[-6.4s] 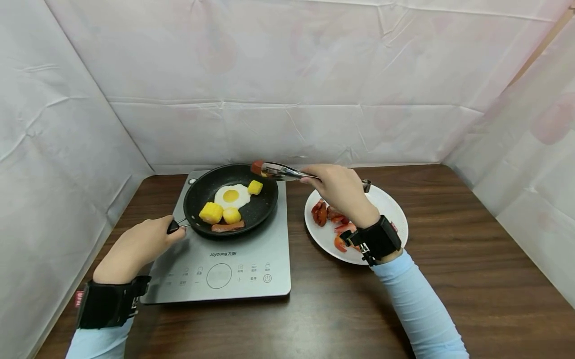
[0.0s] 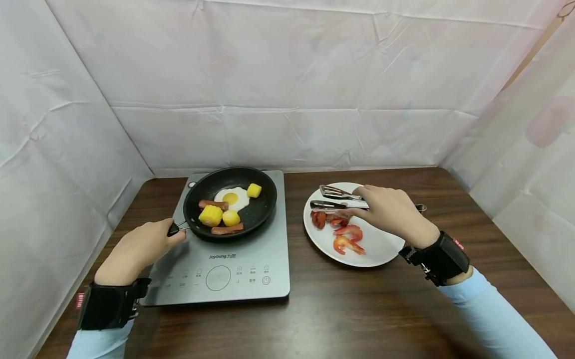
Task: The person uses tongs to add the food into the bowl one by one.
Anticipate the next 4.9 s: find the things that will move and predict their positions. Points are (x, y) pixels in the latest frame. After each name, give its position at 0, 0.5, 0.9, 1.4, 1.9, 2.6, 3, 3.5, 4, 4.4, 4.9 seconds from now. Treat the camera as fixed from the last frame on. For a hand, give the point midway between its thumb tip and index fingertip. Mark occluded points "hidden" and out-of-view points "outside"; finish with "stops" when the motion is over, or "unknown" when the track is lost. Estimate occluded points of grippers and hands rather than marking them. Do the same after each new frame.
metal tongs: (358, 201) (368, 210) (369, 212) (374, 209) (376, 209) (381, 206) (381, 203) (381, 203) (381, 201) (376, 199) (367, 190)
brown meat slice: (337, 215) (337, 215) (337, 215) (329, 208) (330, 207) (331, 204) (330, 202) (331, 201) (329, 198) (325, 194) (315, 185)
right hand: (352, 205) (363, 216) (367, 218) (372, 216) (375, 214) (376, 211) (376, 209) (376, 209) (376, 206) (372, 203) (362, 195)

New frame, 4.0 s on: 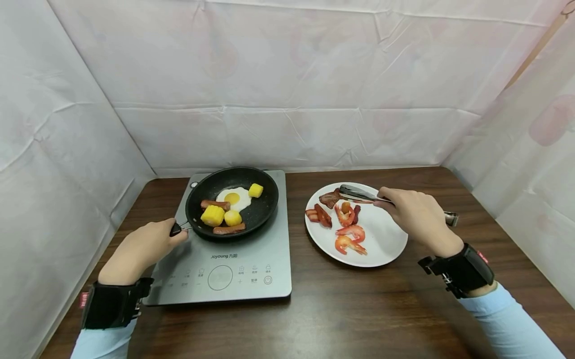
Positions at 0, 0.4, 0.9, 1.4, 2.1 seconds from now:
metal tongs: (383, 200) (379, 198) (369, 190) (343, 179) (295, 173)
brown meat slice: (331, 197) (326, 194) (316, 184) (292, 174) (247, 175)
right hand: (378, 206) (374, 203) (364, 195) (339, 184) (291, 179)

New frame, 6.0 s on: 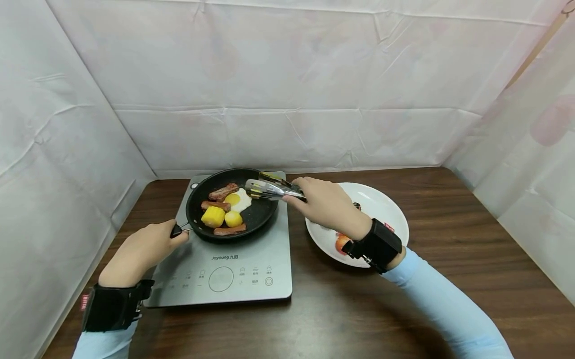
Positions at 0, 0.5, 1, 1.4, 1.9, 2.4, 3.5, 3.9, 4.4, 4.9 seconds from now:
metal tongs: (287, 192) (327, 194) (350, 203) (353, 218) (358, 225) (358, 223) (361, 220) (357, 215) (351, 209) (338, 192)
red chicken wing: hidden (324, 216) (324, 216) (324, 216) (322, 212) (321, 212) (321, 207) (317, 202) (311, 195) (298, 179)
right hand: (288, 194) (322, 197) (347, 209) (352, 226) (353, 226) (353, 225) (355, 225) (354, 222) (349, 217) (336, 199)

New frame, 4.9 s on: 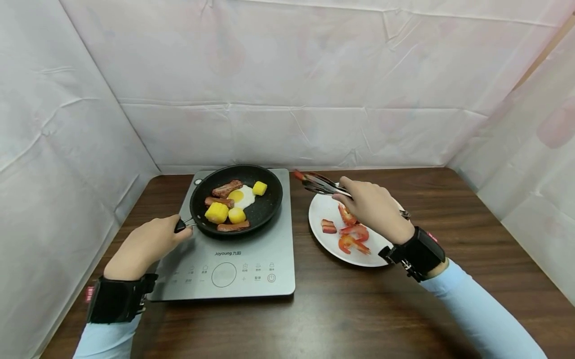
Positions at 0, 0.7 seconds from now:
metal tongs: (342, 191) (301, 172)
red chicken wing: (302, 177) (262, 161)
right hand: (339, 198) (300, 178)

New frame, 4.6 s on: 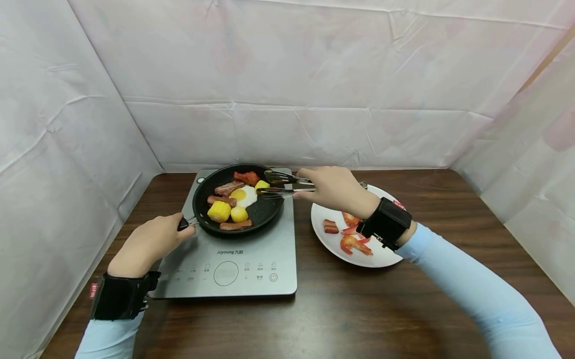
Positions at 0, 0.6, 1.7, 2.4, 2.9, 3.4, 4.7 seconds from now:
metal tongs: (301, 184) (335, 192) (369, 220) (369, 222) (369, 224) (369, 223) (363, 205)
small striped bacon piece: (331, 226) (331, 226) (331, 226) (331, 226) (331, 226) (331, 225) (320, 208)
right hand: (294, 187) (325, 195) (364, 224) (365, 228) (365, 230) (364, 230) (362, 213)

